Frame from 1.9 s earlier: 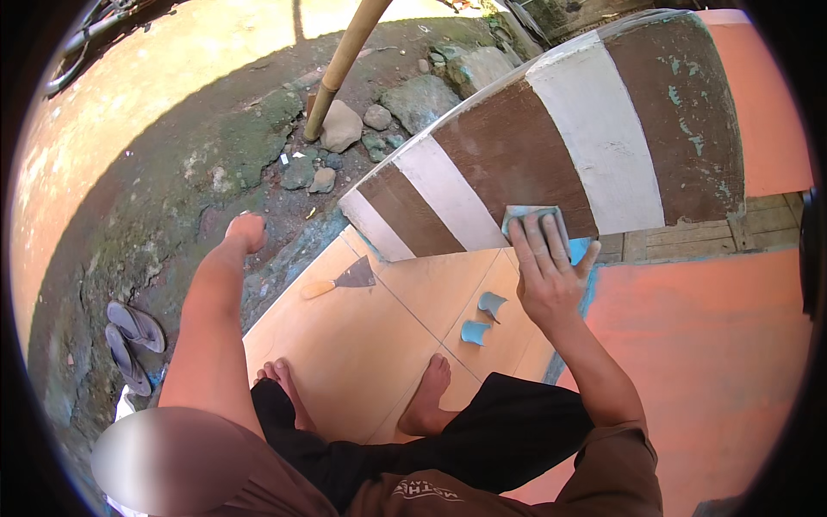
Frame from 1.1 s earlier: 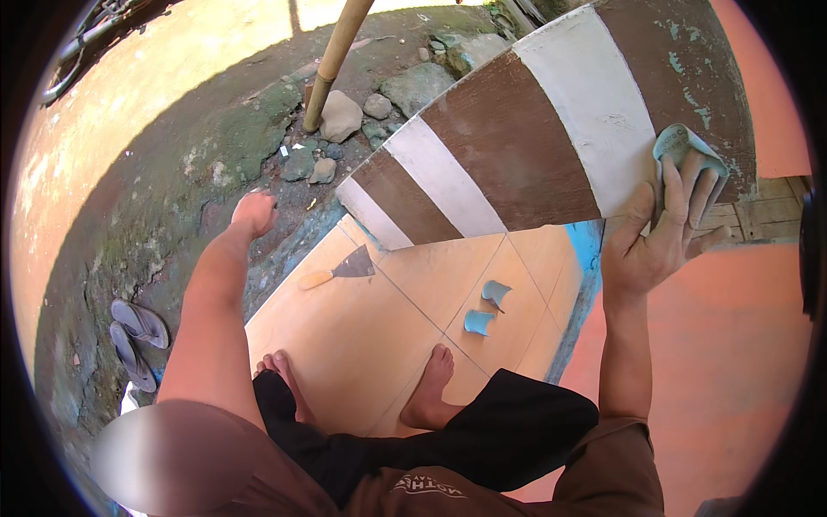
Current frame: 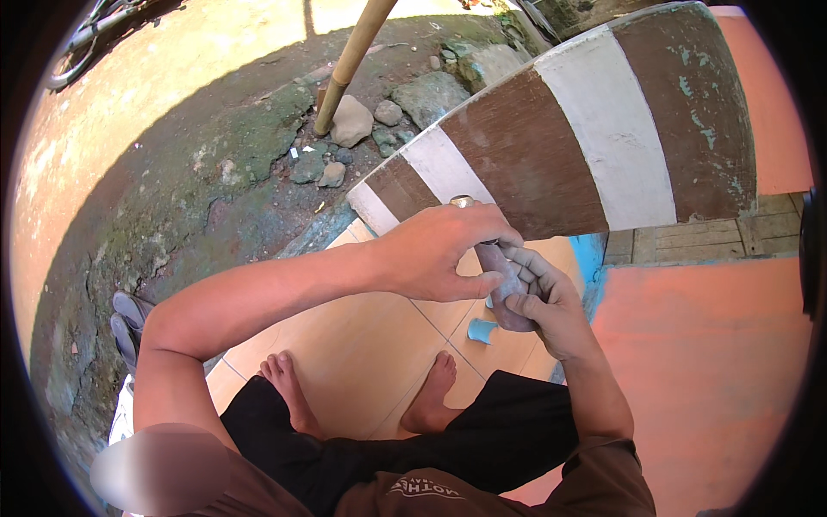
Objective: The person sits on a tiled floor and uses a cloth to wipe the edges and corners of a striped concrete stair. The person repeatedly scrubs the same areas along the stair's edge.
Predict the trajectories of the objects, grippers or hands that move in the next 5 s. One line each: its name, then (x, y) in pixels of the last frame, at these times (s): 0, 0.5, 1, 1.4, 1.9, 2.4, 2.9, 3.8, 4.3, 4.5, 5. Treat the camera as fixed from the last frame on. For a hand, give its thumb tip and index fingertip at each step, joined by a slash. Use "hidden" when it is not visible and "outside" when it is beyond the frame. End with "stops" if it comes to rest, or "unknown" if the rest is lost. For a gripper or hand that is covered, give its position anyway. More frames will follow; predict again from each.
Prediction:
light blue folded sanding cloth: (508, 287) (495, 294) (519, 262) (536, 277) (553, 250) (674, 228) (569, 218) (545, 208) (537, 189) (604, 62) (582, 87)
left hand: (492, 277)/(512, 243) (496, 282)/(485, 274) (493, 277)/(505, 251) (521, 286)/(546, 259) (537, 262)/(527, 240) (479, 148)/(479, 180) (475, 159)/(473, 189) (469, 148)/(461, 179) (445, 133)/(437, 161) (428, 141)/(419, 166) (412, 155)/(407, 110)
right hand: (506, 296)/(500, 250) (505, 298)/(520, 240) (528, 277)/(534, 263) (557, 269)/(545, 240) (563, 264)/(545, 234) (657, 249)/(686, 211) (566, 241)/(589, 203) (536, 233)/(551, 193) (526, 219)/(546, 181) (553, 118)/(577, 72) (546, 151)/(565, 107)

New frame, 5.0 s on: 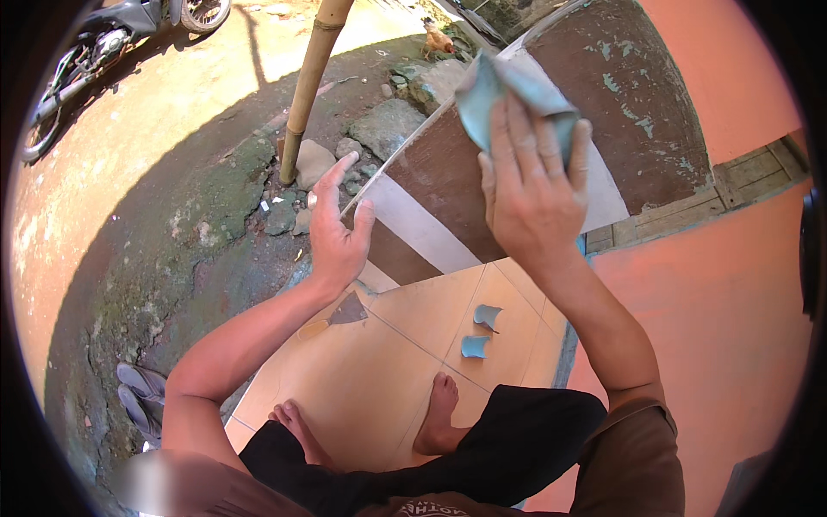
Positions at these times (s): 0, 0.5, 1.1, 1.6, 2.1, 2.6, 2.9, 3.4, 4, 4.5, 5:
light blue folded sanding cloth: (513, 106) (513, 236) (601, 185) (672, 88) (574, 81) (546, 57) (582, 84) (642, 66) (505, 235) (476, 259) (481, 264)
left hand: (366, 203)/(353, 161) (402, 240)/(415, 182) (392, 231)/(397, 169) (384, 229)/(380, 163) (362, 230)/(354, 167) (381, 230)/(377, 166) (384, 232)/(389, 168) (372, 223)/(370, 162) (378, 220)/(376, 160) (392, 227)/(400, 174) (396, 231)/(414, 188)
right hand: (488, 177)/(499, 130) (518, 258)/(524, 219) (576, 223)/(597, 182) (598, 138)/(619, 85) (522, 156)/(538, 88) (504, 138)/(512, 72) (540, 159)/(546, 100) (563, 161)/(571, 106) (512, 269)/(507, 233) (493, 275)/(486, 245) (497, 278)/(489, 249)

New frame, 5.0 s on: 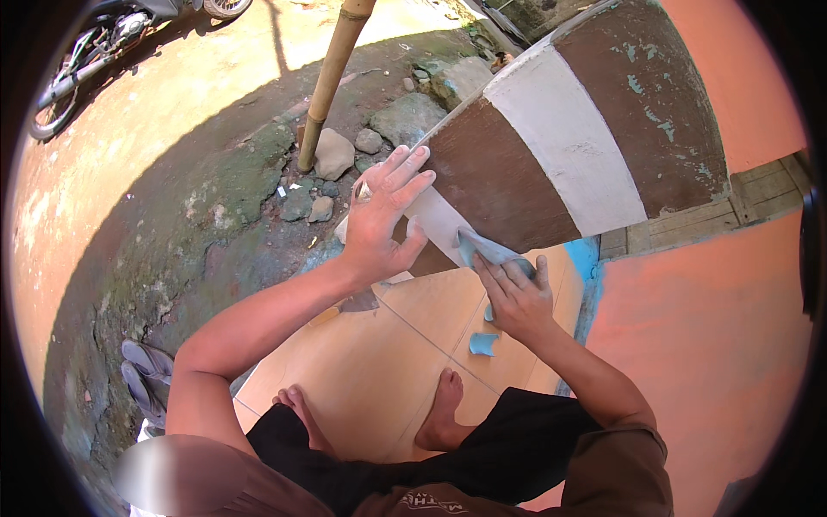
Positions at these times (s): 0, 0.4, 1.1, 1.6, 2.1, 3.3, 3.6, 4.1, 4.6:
light blue folded sanding cloth: (490, 255) (469, 258) (589, 170) (499, 236) (431, 282) (379, 233) (429, 274) (383, 264) (356, 244)
left hand: (405, 216)/(426, 173) (394, 212)/(411, 168) (386, 220)/(398, 179) (418, 287)/(454, 259) (418, 299)/(407, 295) (408, 241)/(374, 228) (454, 278)/(423, 259) (413, 265)/(386, 251) (381, 241)/(356, 232)
right hand: (506, 270)/(499, 240) (485, 279)/(473, 249) (547, 217)/(536, 184) (442, 285)/(430, 272) (487, 282)/(488, 266) (443, 330)/(438, 321) (442, 317)/(440, 312) stops

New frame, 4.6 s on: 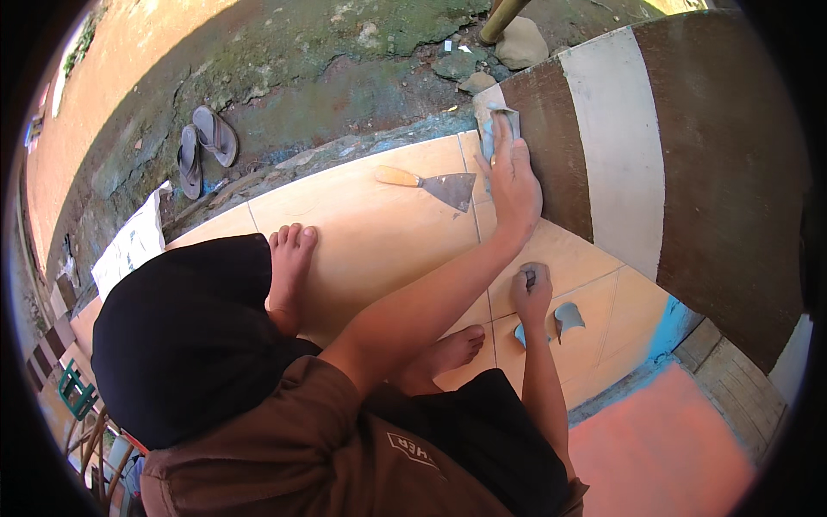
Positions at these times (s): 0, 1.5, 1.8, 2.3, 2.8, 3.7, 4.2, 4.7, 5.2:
light blue folded sanding cloth: (498, 132) (564, 187) (532, 164) (549, 197) (500, 183) (511, 200) (551, 184) (579, 142) (635, 140)
left hand: (530, 149)/(507, 121) (585, 209)/(561, 155) (552, 180)/(528, 143) (573, 220)/(549, 166) (539, 192)/(515, 154) (557, 250)/(528, 185) (606, 282)/(578, 185) (624, 246)/(592, 146) (672, 256)/(645, 128)

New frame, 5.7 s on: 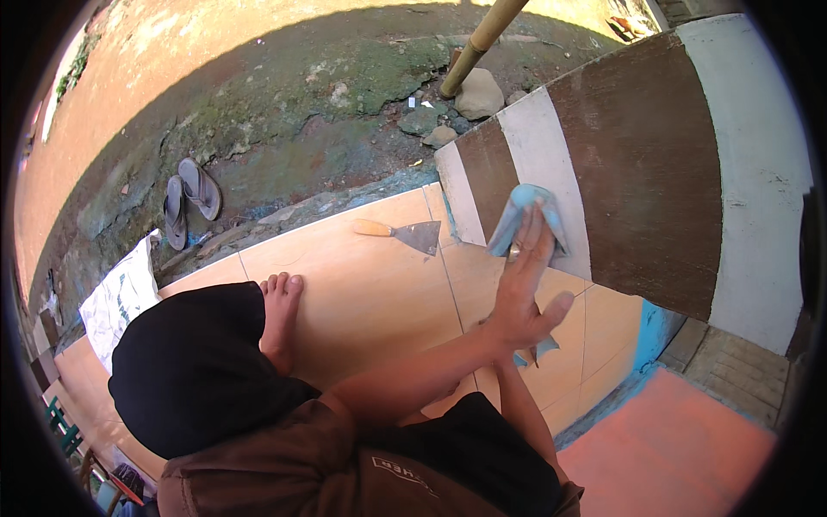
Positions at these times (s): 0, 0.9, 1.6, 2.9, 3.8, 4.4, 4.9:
light blue folded sanding cloth: (527, 221) (498, 183) (510, 224) (461, 188) (697, 123) (698, 151) (470, 186)
left hand: (576, 292)/(545, 208) (559, 234)/(510, 162) (544, 252)/(509, 194) (581, 254)/(537, 166) (701, 271)/(659, 85) (704, 272)/(689, 89) (535, 227)/(502, 160)

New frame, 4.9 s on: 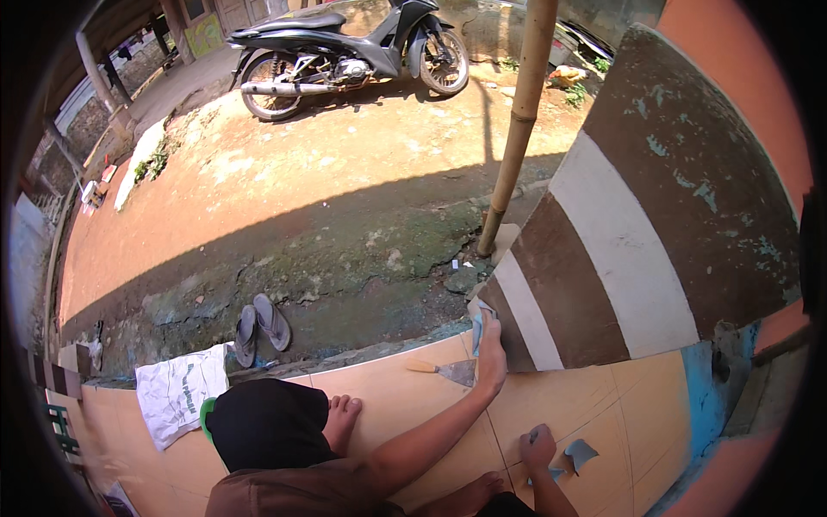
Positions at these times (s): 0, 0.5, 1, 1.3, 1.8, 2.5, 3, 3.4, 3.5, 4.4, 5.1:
light blue folded sanding cloth: (479, 326) (483, 355) (463, 316) (479, 353) (462, 335) (457, 318) (476, 334) (462, 314) (454, 305) (478, 343) (494, 374)
left hand: (527, 346)/(504, 304) (511, 320)/(489, 305) (490, 333)/(481, 322) (498, 342)/(486, 331) (493, 346)/(482, 333) (484, 332)/(473, 314) (490, 339)/(480, 317) (481, 328)/(473, 309) (476, 318)/(468, 299) (490, 343)/(479, 323) (498, 353)/(490, 338)

